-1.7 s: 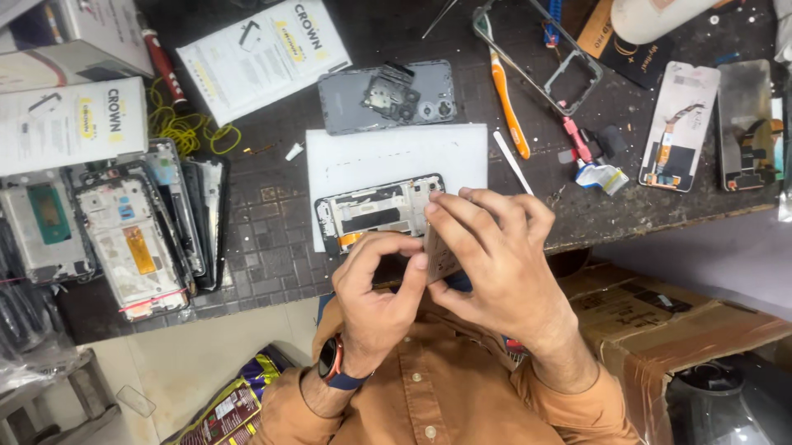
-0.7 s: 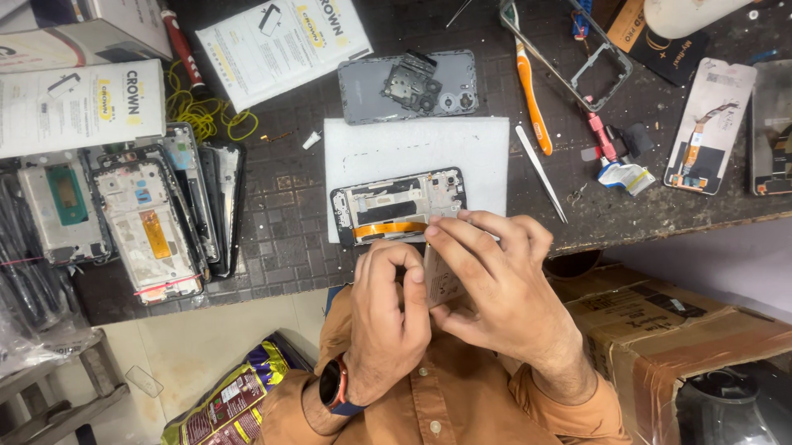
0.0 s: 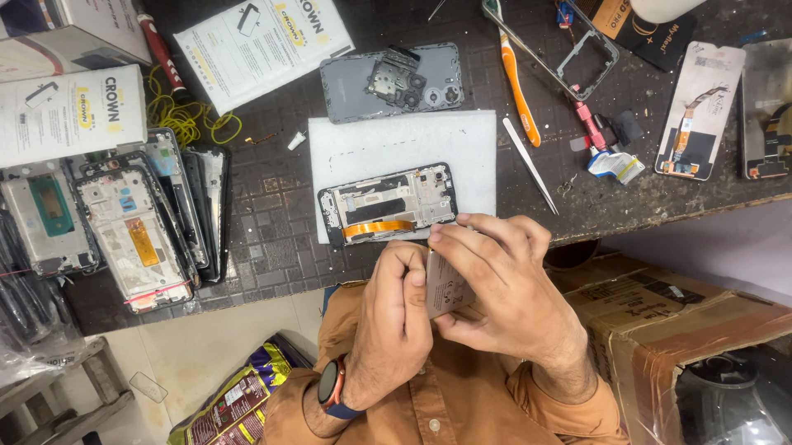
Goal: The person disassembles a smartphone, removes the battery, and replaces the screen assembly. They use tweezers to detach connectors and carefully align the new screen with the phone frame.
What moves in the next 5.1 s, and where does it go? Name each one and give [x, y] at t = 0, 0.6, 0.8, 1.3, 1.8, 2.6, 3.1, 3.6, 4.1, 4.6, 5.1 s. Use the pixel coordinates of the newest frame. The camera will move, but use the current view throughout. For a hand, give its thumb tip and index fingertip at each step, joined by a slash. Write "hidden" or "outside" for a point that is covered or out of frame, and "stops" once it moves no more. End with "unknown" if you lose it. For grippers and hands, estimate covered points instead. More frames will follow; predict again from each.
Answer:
white phone battery with yellow edges: [445, 286] [447, 297] [448, 285] [446, 285] [443, 294] [453, 334] [467, 316] [476, 320] [475, 335] [478, 337] [487, 279]
left hand: [415, 269]/[421, 269] [402, 266]/[397, 269] [444, 292]/[432, 275] [427, 286]/[424, 281] [420, 293]/[417, 289] [320, 354]/[342, 366] [453, 318]/[442, 265] [469, 327]/[466, 295] [464, 304]/[453, 315] [469, 308]/[461, 315] [391, 264]/[374, 235]
right hand: [438, 313]/[437, 239] [434, 316]/[445, 256] [431, 306]/[447, 245] [434, 300]/[438, 248] [439, 305]/[433, 257] [437, 352]/[454, 292] [445, 379]/[506, 288] [487, 310]/[503, 283] [484, 309]/[493, 296] [485, 314]/[493, 315] [533, 264]/[542, 222]

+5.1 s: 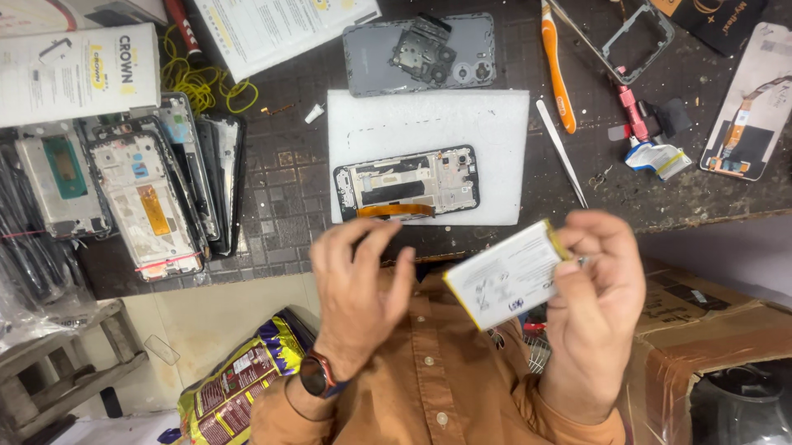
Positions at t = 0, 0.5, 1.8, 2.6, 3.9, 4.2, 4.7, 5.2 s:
white phone battery with yellow edges: [509, 274] [451, 179] [652, 220] [582, 182] stops
open phone chassis with orange ribbon cable: [406, 185] [406, 185] [406, 185] [406, 185] [420, 182] [422, 188] [422, 174] [428, 176]
phone screen with long flex cable and handwriting: [749, 101] [749, 101] [749, 101] [749, 101] outside outside [766, 201] [783, 143]
crumpled white and blue glue tube: [657, 158] [657, 158] [657, 158] [669, 160] [677, 152] stops
left hand: [408, 251]/[393, 219] [381, 244]/[383, 208] [403, 239]/[399, 217] [433, 240]/[441, 208] [426, 223]/[444, 204] [430, 232]/[448, 213] [428, 224]/[447, 193] [436, 224]/[454, 191]
right hand: [560, 262]/[575, 219] [489, 190]/[497, 161] [693, 224]/[714, 210] [682, 183]/[698, 165] [791, 184]/[791, 178] outside/[776, 205] [783, 274]/[733, 209] outside/[773, 150]

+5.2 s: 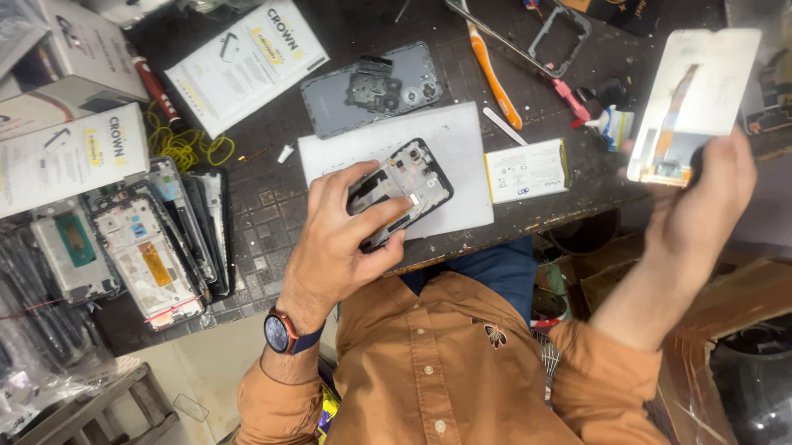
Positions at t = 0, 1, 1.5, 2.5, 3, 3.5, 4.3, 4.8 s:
phone screen with long flex cable and handwriting: [693, 108] [690, 70] [673, 72] stops
right hand: [714, 140]/[687, 116] [717, 111]/[727, 87] [726, 117]/[742, 90] [733, 132]/[769, 129] [732, 120]/[746, 124] [770, 107]/[760, 112] outside/[791, 159] outside

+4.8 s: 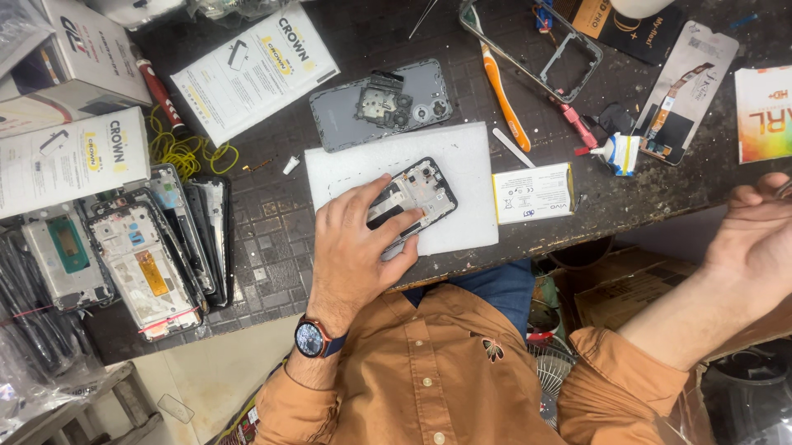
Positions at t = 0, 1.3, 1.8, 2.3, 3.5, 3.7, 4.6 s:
open phone chassis with orange ribbon cable: [397, 204] [393, 201] [379, 194] [381, 197] [425, 184] [407, 189] [399, 184]
silver-backed phone screen with short flex cable: hidden [762, 216] [755, 229] [733, 209] [520, 206] [542, 200] [546, 207]
left hand: [411, 237]/[417, 214] [404, 235]/[407, 207] [391, 233]/[389, 202] [393, 235]/[382, 206] [421, 240]/[418, 199] [416, 231]/[406, 194] [414, 220]/[411, 186]
right hand: outside outside/[784, 192] outside/[775, 206] [710, 246]/[705, 203] [489, 238]/[479, 209] [506, 233]/[493, 206] [548, 228]/[483, 194]

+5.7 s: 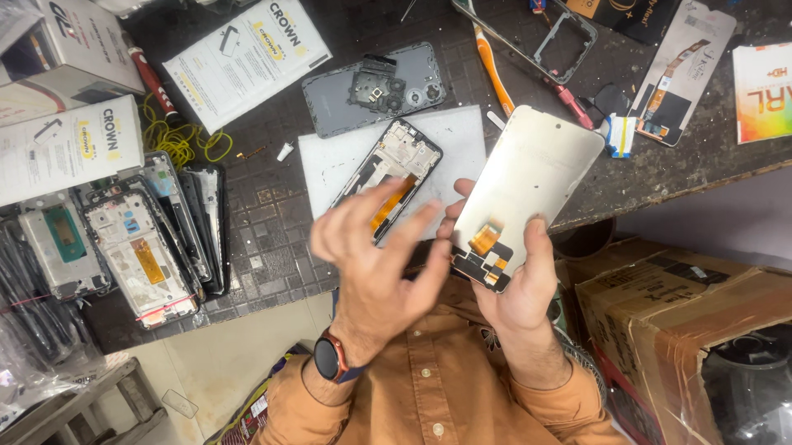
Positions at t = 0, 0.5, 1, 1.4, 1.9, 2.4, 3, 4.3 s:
silver-backed phone screen with short flex cable: [527, 195] [503, 214] [488, 213] [480, 214] [461, 209] [429, 234] [392, 234] [385, 247]
left hand: [446, 239]/[435, 206] [464, 259]/[465, 246] [458, 255]/[464, 247] [452, 258]/[459, 251] [441, 251]/[400, 219] [440, 273]/[445, 241] [395, 240]/[424, 212] [399, 268]/[419, 235]
right hand: [546, 220]/[483, 185] [525, 241]/[485, 208] [514, 233]/[474, 212] [510, 234]/[460, 216] [481, 260]/[462, 233] [458, 280]/[436, 250] [436, 277]/[447, 241] [442, 280]/[454, 254]

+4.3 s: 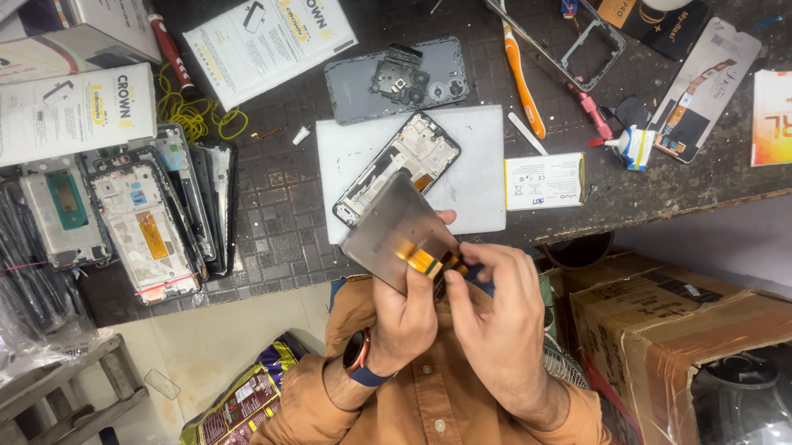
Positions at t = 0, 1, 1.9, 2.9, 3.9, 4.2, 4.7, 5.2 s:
silver-backed phone screen with short flex cable: [402, 239] [410, 266] [404, 298] [390, 264] [408, 240] [414, 230] [412, 229] [427, 234]
left hand: [417, 261]/[438, 229] [431, 283]/[456, 254] [432, 301]/[447, 253] [409, 292]/[435, 251] [415, 264]/[442, 245] [427, 271]/[449, 240] [435, 275]/[439, 238] [438, 284]/[443, 246]
right hand: [456, 277]/[471, 252] [466, 272]/[473, 270] [455, 275]/[460, 270] stops

